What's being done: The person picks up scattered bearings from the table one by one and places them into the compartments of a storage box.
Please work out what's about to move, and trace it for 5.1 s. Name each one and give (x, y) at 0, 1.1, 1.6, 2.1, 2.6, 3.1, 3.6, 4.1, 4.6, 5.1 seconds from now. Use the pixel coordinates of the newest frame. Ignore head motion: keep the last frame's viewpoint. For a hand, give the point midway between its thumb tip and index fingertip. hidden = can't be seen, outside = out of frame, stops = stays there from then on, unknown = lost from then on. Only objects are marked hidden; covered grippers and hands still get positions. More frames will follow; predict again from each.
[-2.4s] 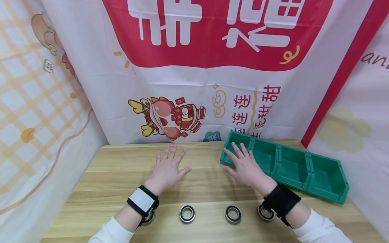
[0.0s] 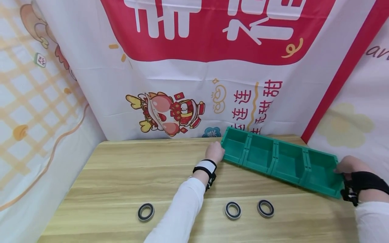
green four-compartment storage box: (277, 161) (237, 158) (222, 161) (211, 163) stops
black and silver ring bearing: (266, 209) (266, 209) (266, 209) (266, 209) (266, 209) (266, 209) (266, 209) (265, 194) (265, 180) (265, 166)
left hand: (218, 151) (181, 160) (165, 169) (153, 176) unknown

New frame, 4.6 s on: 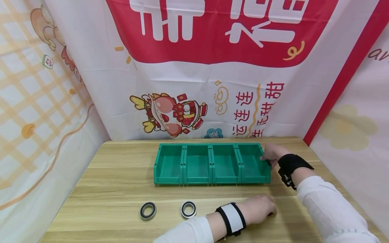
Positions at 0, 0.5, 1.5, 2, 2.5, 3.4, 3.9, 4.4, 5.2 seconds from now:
black and silver ring bearing: (266, 181) (266, 167) hidden hidden hidden (250, 167) stops
black and silver ring bearing: (234, 210) (234, 210) (234, 210) (234, 210) (234, 210) hidden hidden (229, 179) hidden
left hand: (267, 214) (260, 176) (254, 169) (253, 170) (257, 173) (240, 215) (236, 217) (230, 183) (227, 159)

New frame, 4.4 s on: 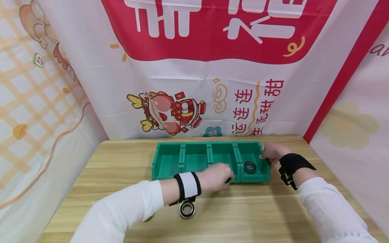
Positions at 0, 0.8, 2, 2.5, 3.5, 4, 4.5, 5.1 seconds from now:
black and silver ring bearing: (228, 179) hidden hidden (222, 161) stops
black and silver ring bearing: (187, 210) (187, 210) (187, 210) (187, 210) (187, 210) (189, 205) (188, 203) (195, 161)
left hand: (229, 183) (226, 158) (226, 158) (210, 178) (190, 209) (189, 210) (190, 206) (197, 165)

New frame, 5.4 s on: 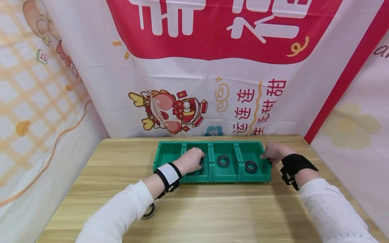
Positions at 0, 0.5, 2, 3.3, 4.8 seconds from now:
black and silver ring bearing: (149, 211) hidden hidden (154, 206) (176, 155)
left hand: (200, 163) (199, 165) (167, 188) (155, 207) (178, 158)

